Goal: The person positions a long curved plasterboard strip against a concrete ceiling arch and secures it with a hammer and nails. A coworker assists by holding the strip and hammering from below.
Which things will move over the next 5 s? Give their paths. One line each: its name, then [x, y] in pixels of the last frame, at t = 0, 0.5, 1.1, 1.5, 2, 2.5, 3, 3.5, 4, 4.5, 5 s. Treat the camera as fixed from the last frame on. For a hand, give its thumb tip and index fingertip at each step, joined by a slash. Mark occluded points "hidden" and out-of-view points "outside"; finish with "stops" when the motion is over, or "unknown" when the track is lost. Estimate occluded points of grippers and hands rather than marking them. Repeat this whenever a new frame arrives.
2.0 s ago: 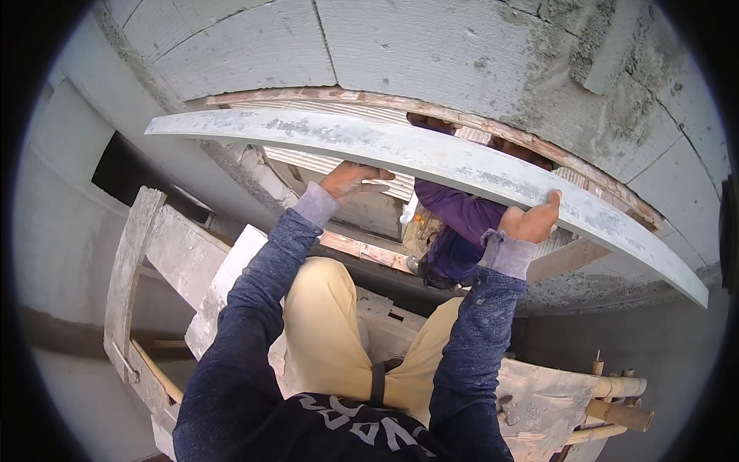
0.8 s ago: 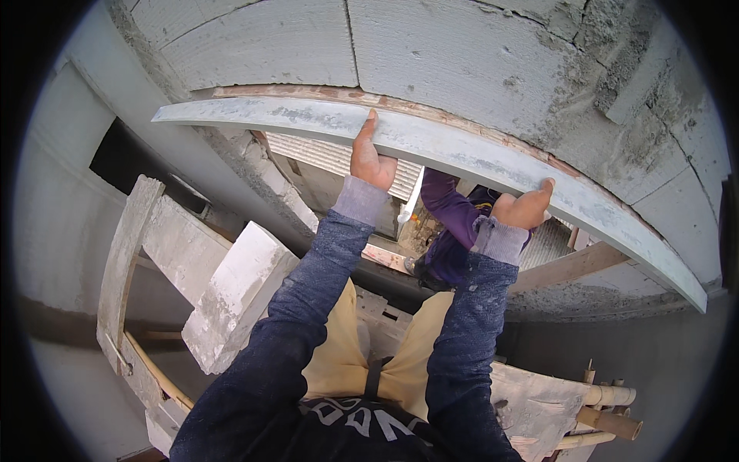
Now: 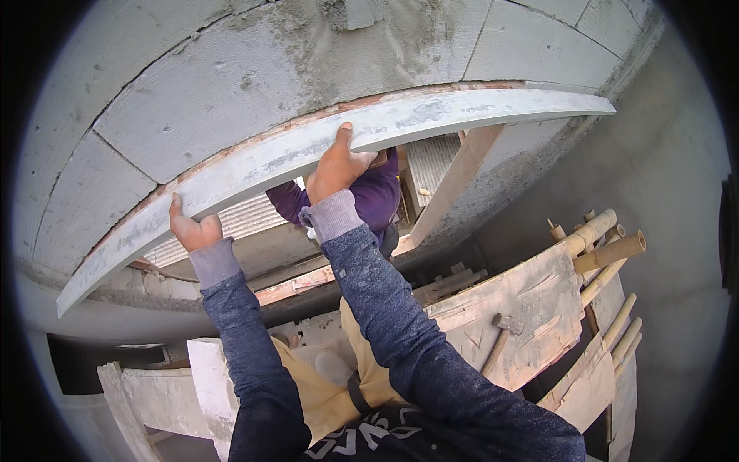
long pale metal straightedge: [275, 158] [279, 158] [264, 165] [255, 173] [243, 182] [228, 190] [232, 183] [272, 166] [291, 179] [300, 184] [266, 187]
left hand: [177, 196]/[185, 186] [178, 195]/[186, 184] [194, 201]/[190, 191] [206, 200]/[193, 190] [182, 201]/[186, 188] [162, 222]/[159, 213] [169, 221]/[160, 216] [157, 218]/[164, 207] [168, 223]/[173, 216] [169, 232]/[177, 222] [171, 225]/[176, 215]
right hand: [349, 126]/[371, 138] [348, 130]/[369, 135] [349, 127]/[371, 135] [358, 127]/[372, 135] [363, 122]/[363, 135] [363, 129]/[375, 136] [365, 130]/[372, 132] [359, 130]/[381, 135] [348, 158]/[366, 149] [357, 166]/[373, 155] [365, 141]/[371, 142]

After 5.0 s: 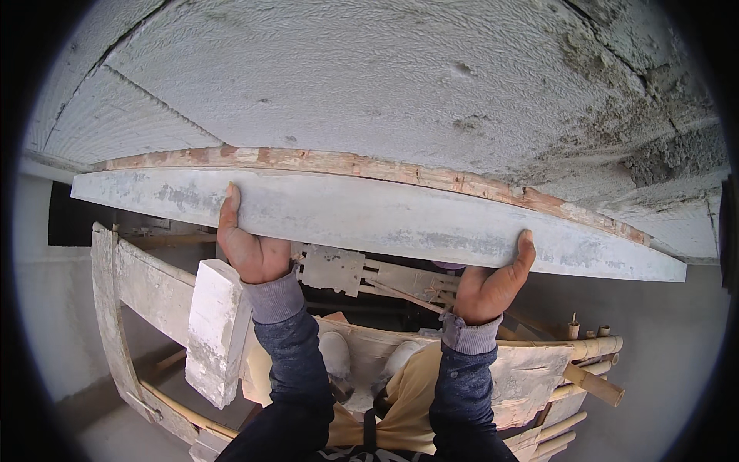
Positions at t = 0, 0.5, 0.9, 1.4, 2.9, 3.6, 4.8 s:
long pale metal straightedge: [387, 219] [360, 210] [351, 209] [389, 207] [407, 132] [396, 53] [398, 84]
wooden-handled club hammer: [483, 393] [483, 393] [483, 393] [483, 393] [478, 388] [476, 386] [549, 294]
left hand: [229, 192]/[240, 172] [233, 188]/[241, 171] [234, 194]/[240, 174] [227, 181]/[235, 160] [290, 165]/[252, 134] [240, 137]/[215, 114] [215, 130]/[216, 107]
right hand: [520, 236]/[517, 221] [532, 236]/[529, 220] [502, 240]/[530, 227] [507, 230]/[523, 217] [464, 393]/[469, 400] [484, 379]/[477, 380] [535, 244]/[531, 246]

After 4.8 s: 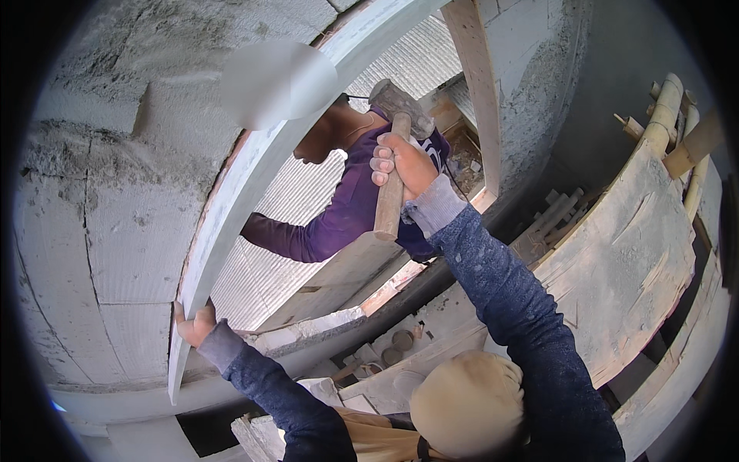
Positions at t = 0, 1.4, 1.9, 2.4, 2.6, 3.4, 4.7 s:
long pale metal straightedge: [248, 179] [187, 164] [195, 155] [187, 165] [197, 163] [188, 145] [294, 181]
wooden-handled club hammer: [397, 150] [370, 141] [365, 133] [352, 141] [372, 144] [350, 133] [565, 250]
left hand: [184, 301]/[182, 290] [157, 314]/[167, 296] [162, 303]/[175, 283] [157, 313]/[164, 295] [159, 309]/[169, 290] [157, 314]/[160, 296] [208, 298]/[202, 294]
right hand: [380, 134]/[386, 140] [337, 119]/[343, 122] [332, 120]/[334, 122] [325, 126]/[329, 129] [343, 123]/[342, 127] [323, 126]/[325, 128] [556, 249]/[563, 244]

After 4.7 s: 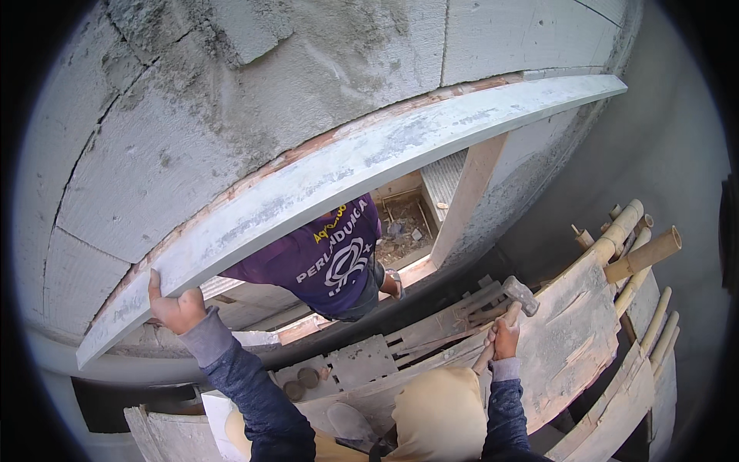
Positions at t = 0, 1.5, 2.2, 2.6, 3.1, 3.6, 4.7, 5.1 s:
long pale metal straightedge: [294, 193] [327, 225] [316, 235] [316, 235] [271, 245] [237, 268] [152, 339] hidden
wooden-handled club hammer: [508, 320] [500, 383] stops
left hand: [166, 272]/[158, 265] [179, 299]/[189, 288] [181, 294]/[193, 289] [177, 296]/[188, 289] [146, 302]/[158, 297] [153, 296]/[157, 284] [110, 419]/[107, 371] unknown
right hand: [497, 319]/[503, 316] [463, 152]/[463, 170] [461, 159]/[460, 176] [458, 157]/[457, 176] [461, 153]/[459, 170] [480, 136]/[483, 146] [424, 88]/[398, 71] unknown

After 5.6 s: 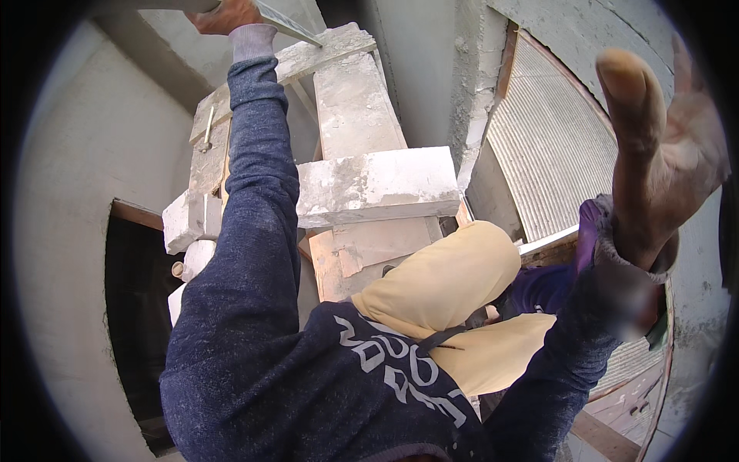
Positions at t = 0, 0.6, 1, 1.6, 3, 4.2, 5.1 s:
long pale metal straightedge: [237, 5] [227, 264] [311, 211] [312, 174] hidden [387, 202] [387, 202]
left hand: outside [249, 162]/[257, 171] [309, 158]/[319, 159] [313, 143]/[332, 139] [584, 55]/[592, 70] [588, 52]/[590, 65] [603, 87]/[589, 76]

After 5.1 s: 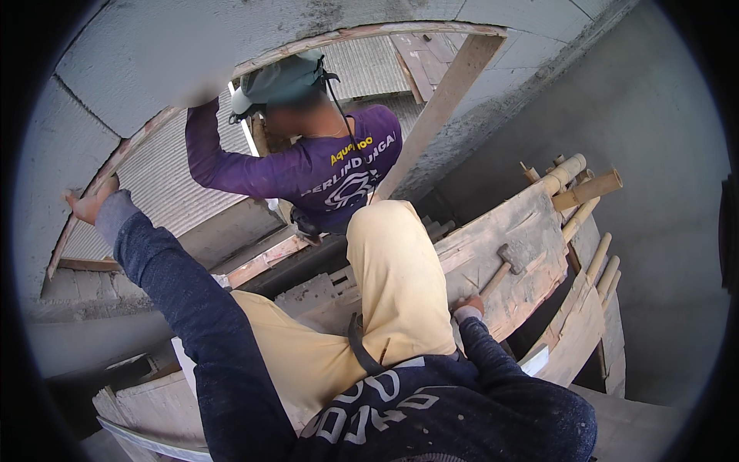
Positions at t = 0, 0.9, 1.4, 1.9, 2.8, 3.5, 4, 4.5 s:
thin metal nail: hidden hidden [229, 142] [183, 130] [140, 154] [136, 160] [136, 154] hidden
left hand: [82, 177]/[79, 186] [73, 176]/[80, 151] [80, 173]/[86, 148] [75, 176]/[80, 149] [71, 181]/[89, 148] [112, 172]/[112, 155] [126, 165]/[126, 154] [123, 184]/[119, 171]
right hand: [459, 301]/[466, 303] [484, 212]/[489, 206] [239, 150]/[236, 144] [185, 139]/[184, 136] [143, 154]/[142, 153] [142, 153]/[144, 155] [146, 152]/[144, 150] [134, 162]/[133, 163]

